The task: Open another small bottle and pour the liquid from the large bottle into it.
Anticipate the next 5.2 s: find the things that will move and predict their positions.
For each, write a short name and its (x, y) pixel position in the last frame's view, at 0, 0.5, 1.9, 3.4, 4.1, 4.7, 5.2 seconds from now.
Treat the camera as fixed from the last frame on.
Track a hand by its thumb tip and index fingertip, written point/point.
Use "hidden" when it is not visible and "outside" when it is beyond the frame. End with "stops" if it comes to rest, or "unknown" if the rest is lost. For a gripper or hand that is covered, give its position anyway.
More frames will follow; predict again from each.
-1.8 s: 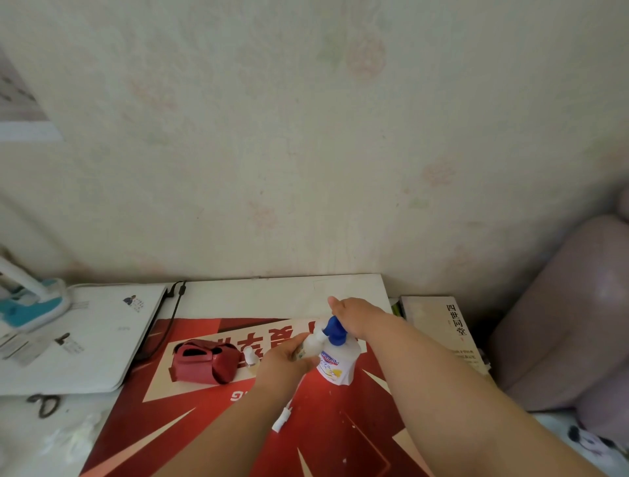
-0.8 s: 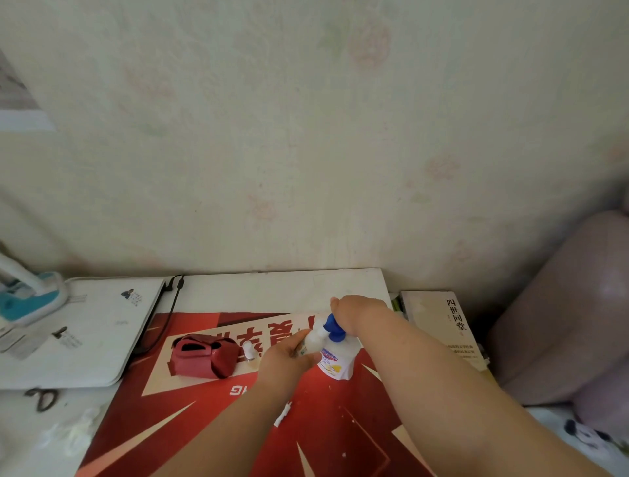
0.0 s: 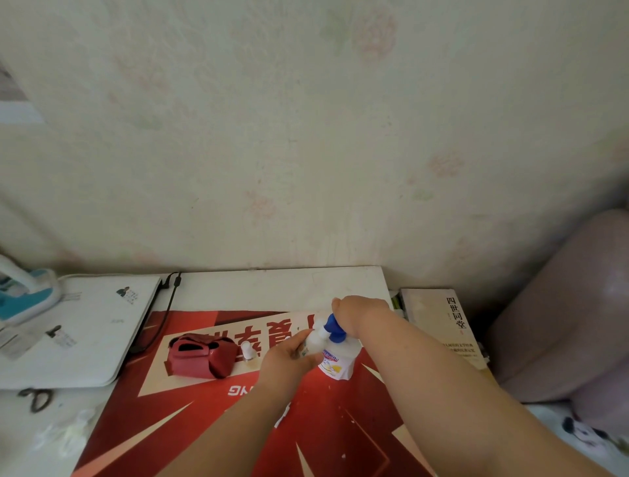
right hand: (337, 334)/(339, 315) (341, 332)/(341, 313) (341, 324)/(332, 293) (343, 328)/(335, 299) (341, 328)/(335, 302) (338, 327)/(339, 308) (339, 329)/(339, 312)

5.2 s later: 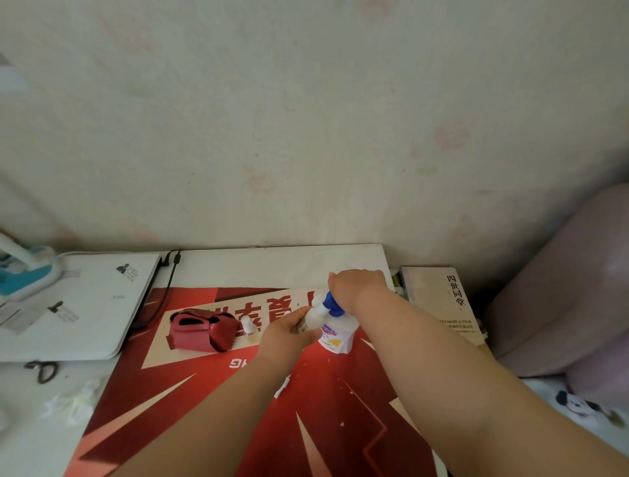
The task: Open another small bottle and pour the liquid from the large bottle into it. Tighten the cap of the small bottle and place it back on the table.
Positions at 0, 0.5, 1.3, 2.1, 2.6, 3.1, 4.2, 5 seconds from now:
large white soap bottle with blue pump: (338, 329) (340, 329) (339, 330) (333, 333) (323, 349) (331, 334) stops
small white bottle: (316, 317) (316, 319) (314, 322) (293, 329) (255, 333) (223, 373) (239, 342) (245, 330)
white spray cap with tube: (282, 388) (282, 388) (282, 388) (282, 388) (282, 388) (282, 388) (265, 396) (276, 277)
left hand: (320, 330)/(313, 304) (322, 332)/(314, 308) (319, 333)/(312, 312) (297, 343)/(286, 317) (259, 344)/(250, 319) (229, 392)/(224, 359) (244, 359)/(240, 333) (252, 342)/(243, 318)
right hand: (338, 303)/(339, 287) (341, 302)/(333, 279) (339, 295)/(318, 268) (313, 286)/(319, 277) (287, 312)/(289, 295) (276, 371)/(265, 346) (277, 391)/(265, 376) (274, 273)/(278, 269)

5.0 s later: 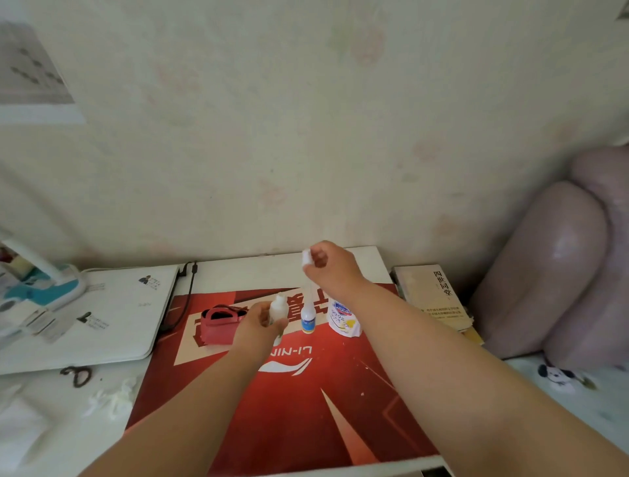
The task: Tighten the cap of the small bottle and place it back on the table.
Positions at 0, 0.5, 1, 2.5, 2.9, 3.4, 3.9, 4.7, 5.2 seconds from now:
small white bottle: (278, 310) (298, 304) (300, 296) (314, 287) (311, 289) (299, 284) (299, 278) (300, 280) (302, 287)
white spray cap with tube: (307, 259) (326, 225) (319, 229) (319, 263) (316, 267) (304, 263) (303, 256) (303, 260) (304, 268)
left hand: (286, 318)/(274, 302) (308, 310)/(296, 296) (309, 304)/(297, 290) (323, 290)/(313, 278) (319, 293)/(311, 282) (307, 289)/(298, 279) (307, 282)/(296, 271) (309, 283)/(297, 273) (307, 294)/(301, 281)
right hand: (305, 256)/(306, 254) (320, 227)/(323, 220) (315, 232)/(317, 224) (324, 268)/(316, 247) (312, 274)/(311, 254) (305, 261)/(302, 237) (302, 259)/(302, 229) (304, 263)/(299, 239) (303, 275)/(300, 261)

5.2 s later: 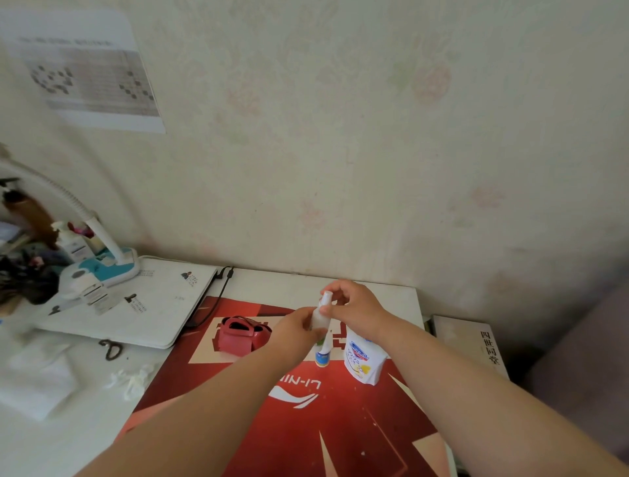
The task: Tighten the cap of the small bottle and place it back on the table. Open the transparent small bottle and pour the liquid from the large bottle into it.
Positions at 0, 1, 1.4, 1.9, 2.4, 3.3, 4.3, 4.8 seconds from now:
small white bottle: (320, 319) (304, 358) stops
white spray cap with tube: (325, 299) (308, 341) (302, 337) (304, 339) stops
small transparent bottle: hidden hidden (286, 349) (286, 349) (286, 349) hidden (281, 304) (296, 303)
white spray cap of the transparent bottle: hidden hidden (286, 338) (286, 338) (286, 338) hidden (285, 291) (309, 281)
left hand: (322, 328)/(319, 312) (279, 336)/(282, 312) (265, 336)/(269, 311) (263, 334)/(266, 311) (267, 338)/(275, 316) (279, 345)/(291, 327) (283, 289)/(283, 284) (302, 315)/(291, 291)
right hand: (320, 308)/(320, 292) (311, 341)/(311, 337) (308, 337)/(303, 328) (310, 349)/(309, 335) (309, 324)/(310, 319) (314, 304)/(315, 297) (278, 306)/(280, 298) (293, 294)/(300, 287)

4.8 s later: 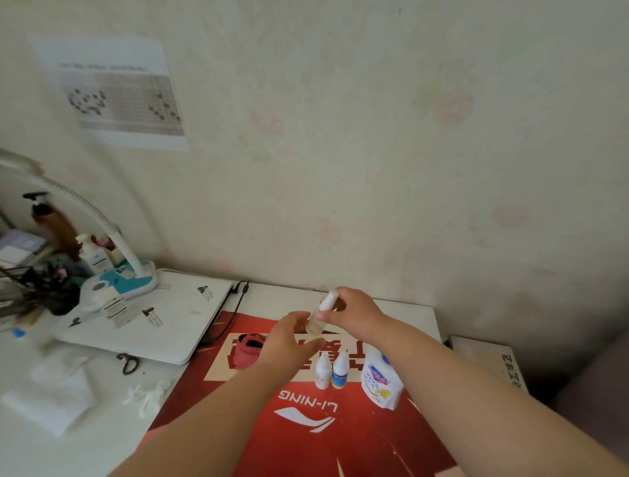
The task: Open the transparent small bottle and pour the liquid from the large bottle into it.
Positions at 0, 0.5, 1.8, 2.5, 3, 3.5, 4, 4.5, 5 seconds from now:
small transparent bottle: (316, 324) (324, 335) (331, 358) (324, 359) (319, 356) (311, 352) (304, 353) (299, 350) (284, 345)
white spray cap of the transparent bottle: (328, 301) (333, 313) (344, 335) (339, 338) (341, 333) (351, 324) (355, 330) (355, 331) (337, 365)
left hand: (321, 336)/(310, 311) (333, 344)/(320, 332) (339, 368)/(325, 347) (333, 367)/(324, 350) (329, 370)/(319, 360) (317, 365)/(308, 347) (311, 365)/(303, 349) (305, 362)/(295, 346) (289, 352)/(281, 336)
right hand: (313, 314)/(320, 307) (320, 315)/(327, 306) (330, 341)/(327, 322) (338, 346)/(324, 324) (340, 345)/(326, 324) (340, 331)/(339, 319) (346, 337)/(346, 323) (343, 331)/(344, 321) (334, 365)/(336, 358)

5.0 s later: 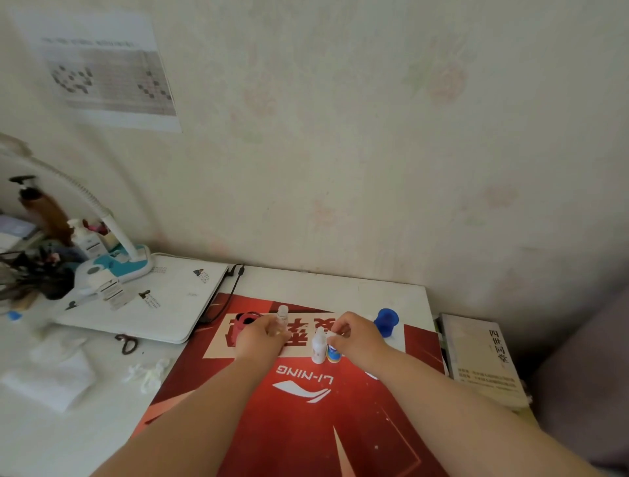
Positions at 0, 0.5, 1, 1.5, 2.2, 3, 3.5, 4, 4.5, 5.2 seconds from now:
small transparent bottle: (281, 320) (287, 326) (284, 336) (288, 335) (293, 334) (365, 338) (369, 329) (367, 331) (367, 334) (367, 338)
white spray cap of the transparent bottle: (332, 337) (333, 363) (348, 379) (344, 390) (354, 373) stops
left hand: (287, 326)/(278, 312) (293, 330)/(286, 322) (293, 338)/(287, 329) (297, 339)/(286, 325) (306, 337)/(294, 330) (371, 350)/(358, 328) (371, 342)/(361, 320) (369, 345)/(361, 324) stops
right hand: (330, 337)/(331, 331) (336, 362)/(340, 364) (354, 378)/(346, 379) (360, 396)/(346, 378) (331, 309)/(319, 308) (382, 302)/(378, 316) (372, 291)/(369, 311) (367, 289)/(360, 305) (369, 298)/(369, 300) (369, 301)/(367, 303)

